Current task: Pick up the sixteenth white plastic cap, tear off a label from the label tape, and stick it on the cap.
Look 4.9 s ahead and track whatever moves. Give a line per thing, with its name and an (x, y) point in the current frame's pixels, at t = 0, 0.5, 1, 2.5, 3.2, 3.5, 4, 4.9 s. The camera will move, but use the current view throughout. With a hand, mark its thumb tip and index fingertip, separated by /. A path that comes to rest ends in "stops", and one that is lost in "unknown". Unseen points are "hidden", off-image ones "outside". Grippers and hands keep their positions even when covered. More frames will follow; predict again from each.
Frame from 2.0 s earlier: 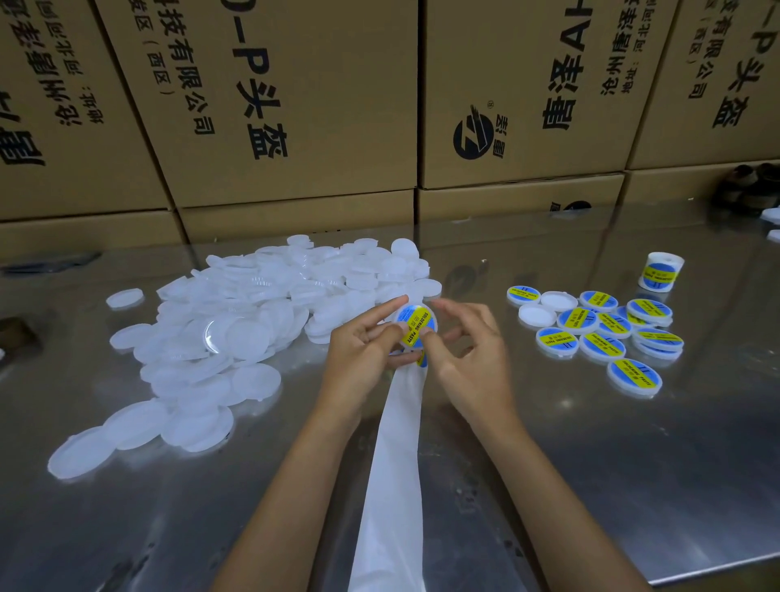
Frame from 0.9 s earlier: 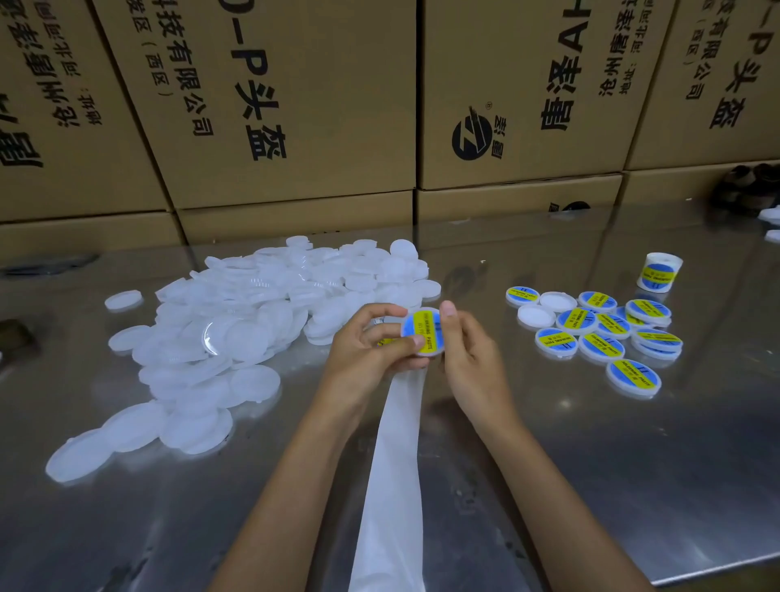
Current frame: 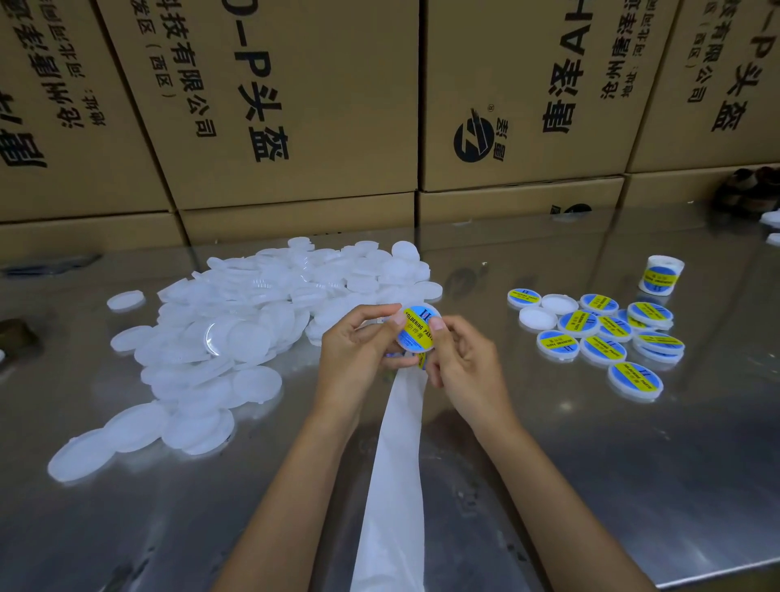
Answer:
white plastic cap: (418, 327) (417, 334) (410, 333) (415, 334) (427, 343) (412, 330) (413, 332) (401, 338)
left hand: (404, 318)/(402, 310) (423, 336)/(409, 306) (404, 318)/(401, 313) (410, 332)/(407, 309) (433, 357)/(426, 316) (412, 330)/(406, 302) (399, 316)/(409, 302) (400, 323)/(395, 322)
right hand: (436, 318)/(421, 335) (440, 310)/(420, 341) (404, 344)/(409, 341) (408, 329)/(409, 350) (447, 322)/(457, 367) (413, 330)/(425, 363) (430, 329)/(425, 370) (401, 340)/(409, 377)

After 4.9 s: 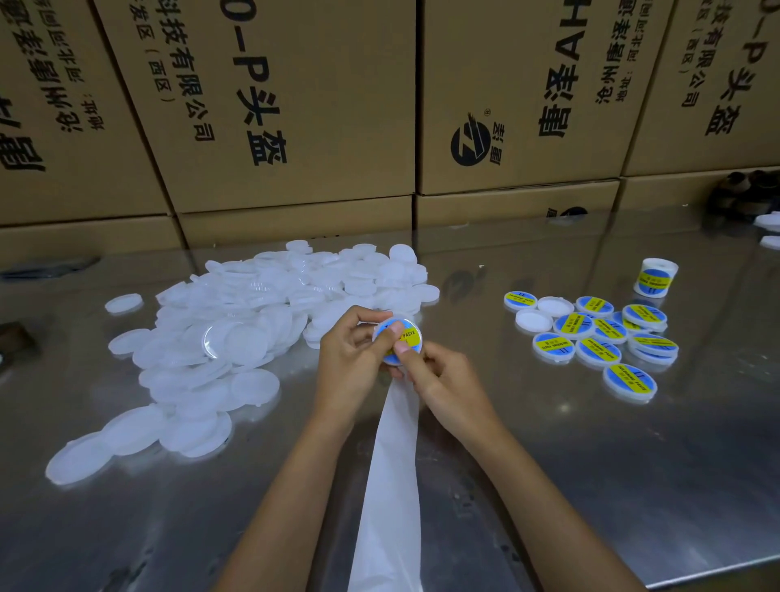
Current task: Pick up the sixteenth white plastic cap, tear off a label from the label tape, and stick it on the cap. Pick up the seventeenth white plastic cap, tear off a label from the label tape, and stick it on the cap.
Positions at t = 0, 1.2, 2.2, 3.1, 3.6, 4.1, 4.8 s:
white plastic cap: (397, 341) (503, 309) (565, 350) stops
white plastic cap: hidden hidden hidden hidden (339, 320) (394, 317) (399, 326)
roll of label tape with white backing strip: (395, 449) (395, 449) (427, 445) (434, 444) (441, 441) (411, 444) (401, 442)
left hand: (397, 326)/(391, 325) (379, 332)/(384, 312) (340, 346)/(340, 312) (346, 322)/(337, 331) (340, 325)/(335, 330) (396, 320)/(408, 294) (434, 330)/(414, 307)
right hand: (398, 342)/(406, 379) (510, 315)/(492, 339) (424, 345)/(429, 315) (430, 346)/(428, 322) (451, 346)/(446, 308) (427, 374)/(448, 345) (424, 367)/(434, 343)

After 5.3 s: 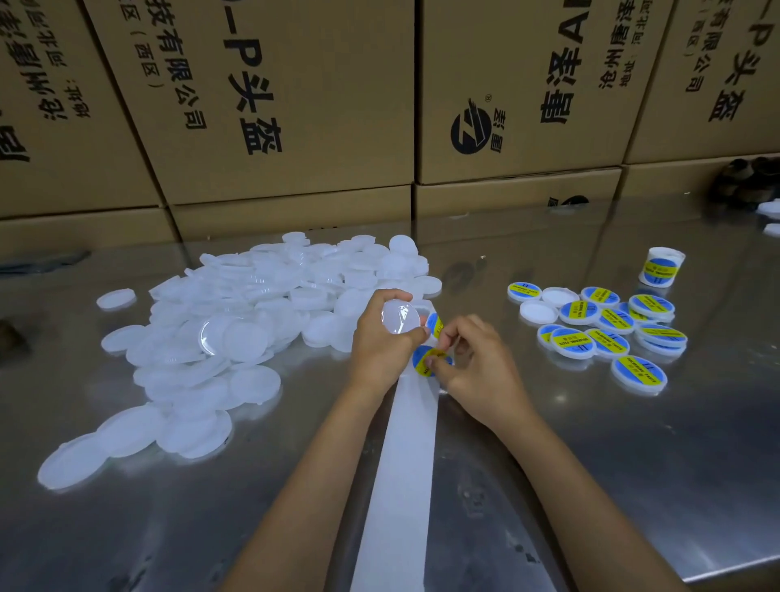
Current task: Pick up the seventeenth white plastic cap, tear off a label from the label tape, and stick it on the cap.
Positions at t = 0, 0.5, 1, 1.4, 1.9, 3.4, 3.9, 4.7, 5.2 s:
white plastic cap: (400, 316) (399, 315) (424, 319) (436, 322) (439, 323) (447, 315) (445, 321) (442, 329) (440, 333)
roll of label tape with white backing strip: (409, 439) (426, 433) (448, 440) stops
round blue and yellow label: (430, 360) (463, 334) (447, 323) (443, 322) (442, 323) (447, 314) (445, 321) (442, 329) (440, 331)
left hand: (426, 327)/(410, 297) (417, 300)/(413, 296) (407, 302)/(438, 288) (419, 311)/(449, 289) (433, 327)/(454, 295) (441, 322)/(440, 292) (436, 306)/(422, 309) (437, 302)/(431, 315) (448, 306)/(427, 313)
right hand: (432, 363)/(444, 354) (458, 332)/(477, 326) (440, 326)/(458, 310) (434, 325)/(456, 308) (434, 325)/(455, 311) (444, 311)/(460, 340) (467, 309)/(470, 346) (449, 313)/(461, 356) (466, 310)/(449, 343)

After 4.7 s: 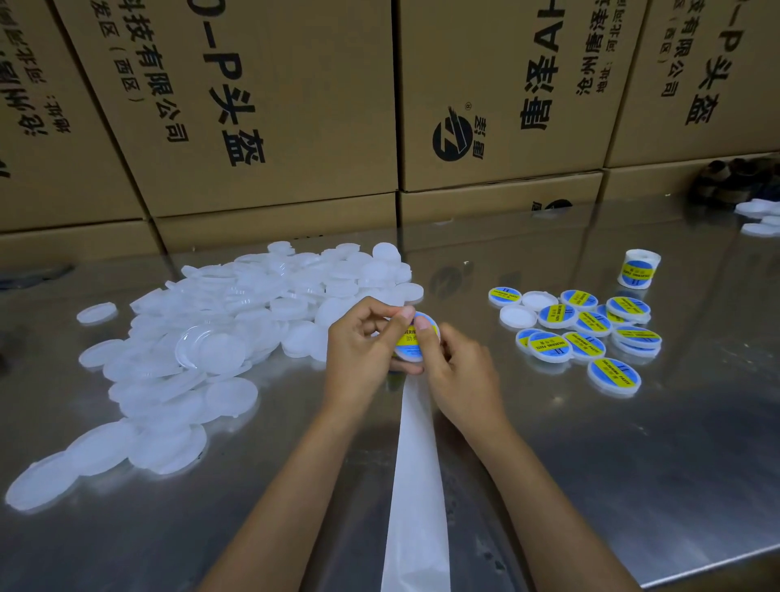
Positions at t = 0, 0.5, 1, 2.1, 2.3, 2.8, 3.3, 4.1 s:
white plastic cap: (416, 337) (414, 341) (406, 343) (414, 323) (417, 327) (424, 329) (407, 328) (552, 337)
round blue and yellow label: (416, 337) (414, 340) (406, 343) (414, 322) (417, 326) (424, 328) (407, 327) (558, 335)
left hand: (410, 310)/(405, 323) (421, 314)/(401, 322) (396, 312)/(408, 331) (407, 323)/(413, 296) (401, 306)/(415, 299) (426, 343)/(422, 301) (393, 309)/(409, 304) (357, 340)/(374, 322)
right hand: (421, 321)/(435, 364) (439, 317)/(424, 350) (409, 323)/(444, 367) (411, 321)/(414, 355) (419, 323)/(435, 363) (450, 313)/(434, 366) (415, 326)/(427, 365) (531, 320)/(511, 324)

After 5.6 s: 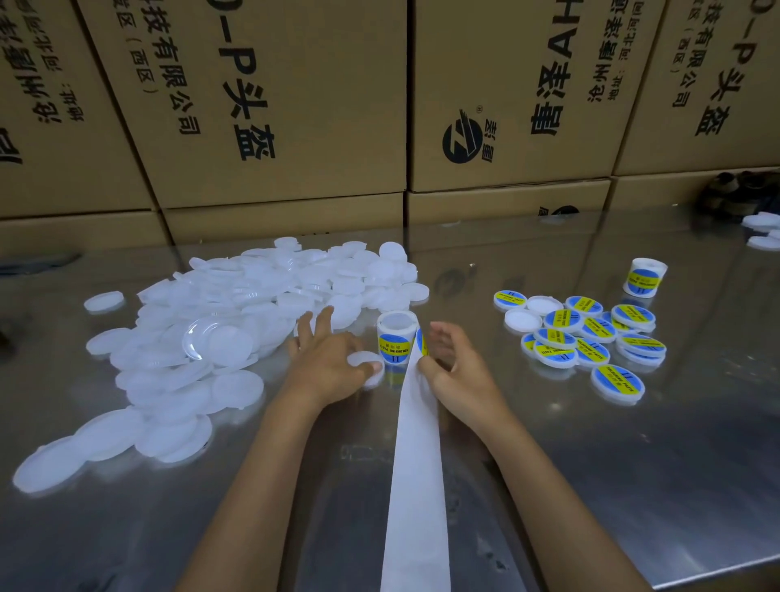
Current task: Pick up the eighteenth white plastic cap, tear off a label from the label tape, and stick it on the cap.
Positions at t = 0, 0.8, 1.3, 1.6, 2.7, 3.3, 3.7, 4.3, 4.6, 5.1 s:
white plastic cap: (364, 369) (372, 327) (380, 327) (375, 326) (358, 311) (417, 327) (421, 329) (426, 328) (427, 324) (436, 327)
roll of label tape with white backing strip: (417, 439) (394, 435) (381, 433) (381, 433) (410, 441) stops
round blue and yellow label: (420, 343) (419, 354) (420, 363) (411, 357) (433, 346) (432, 330) (428, 330) (429, 328) (427, 324) (436, 326)
left hand: (375, 362)/(364, 349) (388, 331)/(390, 311) (422, 342)/(396, 312) (409, 342)/(386, 310) (361, 306)/(370, 290) (400, 315)/(426, 297) (405, 317)/(430, 300) (412, 320)/(431, 301) (408, 315)/(436, 295) (439, 340)/(445, 299)
right hand: (420, 359)/(426, 324) (407, 374)/(420, 335) (403, 381)/(416, 332) (408, 358)/(417, 331) (433, 349)/(440, 338) (421, 333)/(443, 317) (416, 333)/(441, 318) (417, 330)/(440, 313) (417, 326)/(434, 341) (461, 308)/(429, 346)

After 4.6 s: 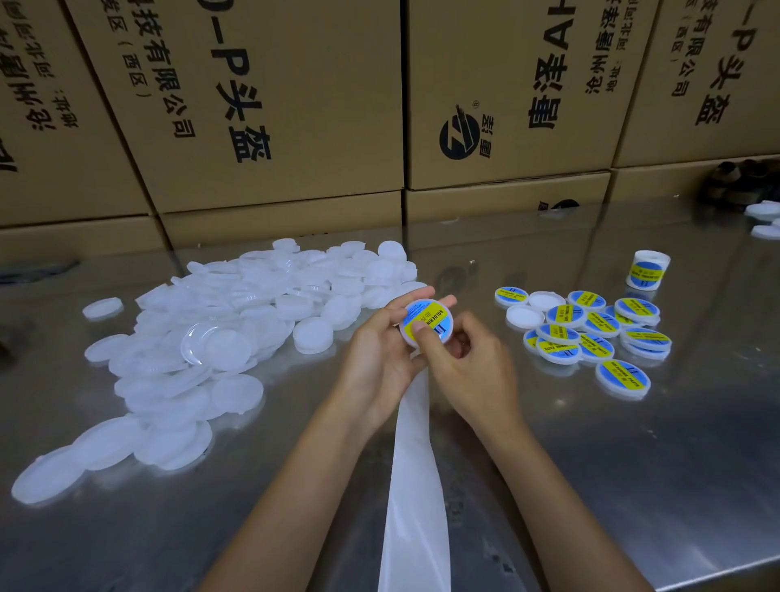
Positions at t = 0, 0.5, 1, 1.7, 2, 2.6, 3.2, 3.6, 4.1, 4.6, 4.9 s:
white plastic cap: (427, 323) (436, 326) (419, 324) (423, 333) (415, 328) (425, 327) (419, 328) (419, 332) (408, 341) (423, 332) (424, 320)
round blue and yellow label: (427, 323) (436, 325) (419, 324) (423, 333) (415, 328) (425, 327) (419, 328) (419, 332) (409, 340) (423, 332) (424, 320)
left hand: (407, 314)/(435, 293) (440, 339)/(444, 297) (419, 318)/(408, 303) (429, 336)/(420, 312) (411, 312)/(402, 312) (432, 350)/(424, 295) (415, 312)/(412, 310) (421, 318)/(416, 313) (404, 298)/(418, 317) (420, 335)/(425, 297) (402, 312)/(402, 304)
right hand: (417, 325)/(435, 340) (461, 306)/(430, 345) (423, 317)/(426, 356) (441, 312)/(446, 357) (426, 324)/(429, 363) (445, 312)/(422, 349) (417, 321)/(423, 354) (442, 317)/(426, 347) (397, 339)/(422, 366) (441, 313)/(424, 353) (429, 316)/(428, 360)

